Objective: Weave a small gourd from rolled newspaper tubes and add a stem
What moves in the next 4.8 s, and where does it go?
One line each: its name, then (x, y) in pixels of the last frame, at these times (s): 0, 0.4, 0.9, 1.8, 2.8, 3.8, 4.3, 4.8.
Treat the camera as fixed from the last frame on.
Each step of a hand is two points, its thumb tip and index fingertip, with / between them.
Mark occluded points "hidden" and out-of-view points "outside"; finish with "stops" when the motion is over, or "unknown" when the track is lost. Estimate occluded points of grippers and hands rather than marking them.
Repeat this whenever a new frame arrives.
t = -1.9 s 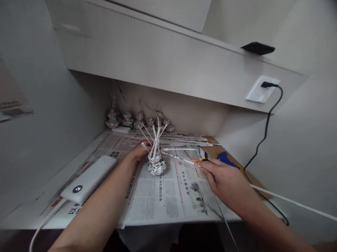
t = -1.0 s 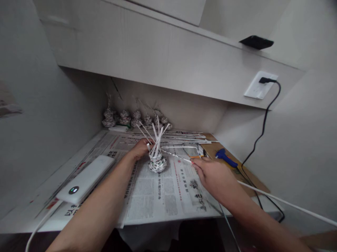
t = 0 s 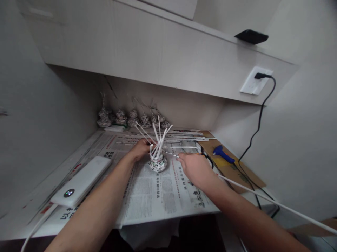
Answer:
woven newspaper gourd with upright spokes: (158, 162) (158, 161) (157, 162) (157, 162) (159, 162) (159, 164) (157, 177) (154, 175)
rolled newspaper tube with a printed end: (234, 183) (233, 185) (231, 188) (225, 186) (216, 164) (219, 179) (203, 143) (184, 141)
left hand: (160, 147)/(159, 147) (160, 148)/(158, 147) (160, 149)/(159, 147) (159, 147)/(158, 146) (160, 148)/(158, 147) (160, 147)/(159, 145) (163, 161)/(164, 159) (162, 157)/(163, 158)
right hand: (180, 159)/(182, 163) (178, 159)/(179, 163) (175, 156)/(176, 160) (176, 158)/(176, 162) (174, 145)/(169, 144) (174, 149)/(170, 149) (153, 132)/(150, 133) (148, 143)/(149, 147)

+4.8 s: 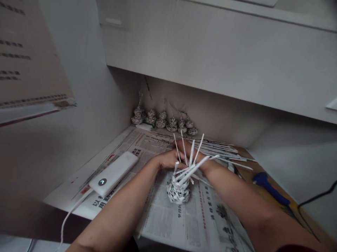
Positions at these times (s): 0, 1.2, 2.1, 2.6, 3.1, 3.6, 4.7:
woven newspaper gourd with upright spokes: (179, 189) (181, 173) (182, 174) (182, 174) (181, 173) (182, 175) (184, 177)
rolled newspaper tube with a printed end: (216, 157) (233, 158) stops
white rolled newspaper tube with dark flecks: hidden (311, 241) (306, 240) (305, 241) (306, 242) (305, 242) (299, 230)
left hand: (190, 171)/(190, 171) (185, 156)/(183, 154) (184, 157)/(184, 156) (184, 156)/(184, 156) (184, 156)/(183, 155) (184, 157)/(185, 156) (190, 164)/(188, 162)
right hand: (175, 148)/(175, 153) (233, 189)/(222, 185) (223, 185)/(218, 184) (227, 184)/(218, 182) (229, 187)/(220, 187) (224, 184)/(218, 185) (213, 175)/(212, 180)

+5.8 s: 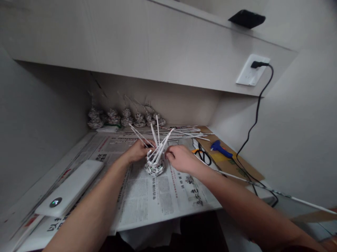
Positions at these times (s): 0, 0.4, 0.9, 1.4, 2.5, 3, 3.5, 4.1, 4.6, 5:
woven newspaper gourd with upright spokes: (155, 165) (155, 165) (155, 165) (156, 165) (156, 165) (141, 165) (146, 157) (146, 158) (150, 162) (147, 166)
white rolled newspaper tube with dark flecks: (229, 175) (227, 178) (229, 174) (226, 170) (223, 183) (216, 168) (205, 153) (206, 156) (210, 156) (213, 158)
left hand: (159, 152)/(157, 151) (159, 151)/(158, 151) (159, 151)/(157, 152) (159, 149)/(158, 149) (159, 151)/(158, 150) (142, 149)/(142, 148) (147, 144)/(147, 142) (147, 144)/(151, 141) (148, 148)/(151, 145) (148, 150)/(150, 149)
right hand: (168, 153)/(168, 157) (167, 153)/(166, 156) (168, 154)/(168, 158) (166, 154)/(165, 152) (167, 154)/(164, 151) (178, 160)/(181, 145) (162, 150)/(162, 143) (151, 151)/(150, 149) (156, 147)/(153, 149) (153, 152)/(154, 150)

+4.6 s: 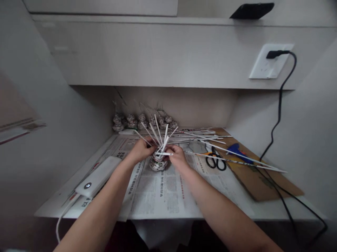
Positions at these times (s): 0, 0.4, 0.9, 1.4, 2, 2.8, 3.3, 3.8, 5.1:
woven newspaper gourd with upright spokes: (159, 161) (156, 165) (156, 163) (157, 164) (156, 164) (153, 163) (154, 163) (154, 164) (153, 166)
white rolled newspaper tube with dark flecks: (221, 159) (225, 162) (221, 156) (222, 158) (220, 155) (219, 157) (225, 163) (225, 165) (223, 159)
left hand: (157, 148)/(160, 146) (156, 150)/(159, 149) (156, 146)/(154, 150) (159, 151)/(157, 149) (161, 155)/(160, 151) (155, 151)/(155, 151) (156, 150)/(155, 150) (156, 153)/(154, 153) (157, 153)/(154, 152)
right hand: (165, 147)/(162, 150) (161, 152)/(163, 151) (159, 154)/(160, 153) (160, 153)/(161, 151) (163, 152)/(163, 151) (158, 152)/(159, 152) (160, 151)/(161, 150) (159, 152)/(160, 154) (160, 155)/(159, 154)

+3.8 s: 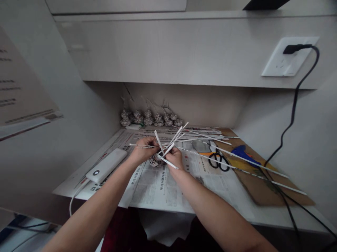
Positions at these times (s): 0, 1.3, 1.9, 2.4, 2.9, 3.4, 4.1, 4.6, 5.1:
woven newspaper gourd with upright spokes: (156, 159) (155, 161) (163, 163) (160, 161) stops
white rolled newspaper tube with dark flecks: (227, 166) (225, 160) (223, 157) (219, 155) (219, 155) (221, 155) (224, 156) (225, 157) (224, 160)
left hand: (158, 148)/(157, 148) (159, 149)/(157, 147) (159, 151)/(161, 152) (156, 149)/(158, 148) (156, 149)/(161, 145) (158, 147)/(161, 146) (157, 147)/(160, 146) (161, 149)/(164, 143) (158, 150)/(163, 145)
right hand: (162, 148)/(162, 150) (163, 151)/(161, 150) (170, 143)/(170, 145) (163, 147)/(165, 146) stops

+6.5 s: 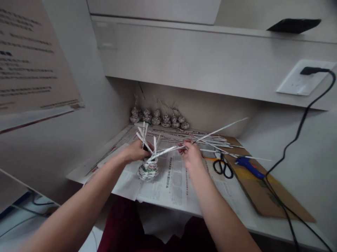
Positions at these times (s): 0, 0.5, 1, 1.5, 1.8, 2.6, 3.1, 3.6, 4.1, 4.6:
woven newspaper gourd with upright spokes: (148, 169) (137, 168) (163, 163) (163, 164) (164, 164) (164, 165) (166, 165) stops
white rolled newspaper tube with dark flecks: (211, 150) (192, 125) (178, 130) (172, 125) hidden hidden hidden hidden hidden (212, 137)
left hand: (151, 156)/(154, 153) (136, 155)/(140, 153) (162, 150)/(165, 147) (163, 151)/(167, 148) (164, 150)/(166, 147) (166, 151)/(166, 150) (168, 150)/(169, 148) (168, 151)/(169, 149) (165, 152)/(170, 150) (168, 149)/(168, 144)
right hand: (183, 142)/(187, 141) (173, 126)/(173, 123) (169, 154)/(169, 152) (170, 152)/(169, 152) (171, 147)/(169, 151) (169, 151)/(170, 151) (173, 149)/(173, 150) stops

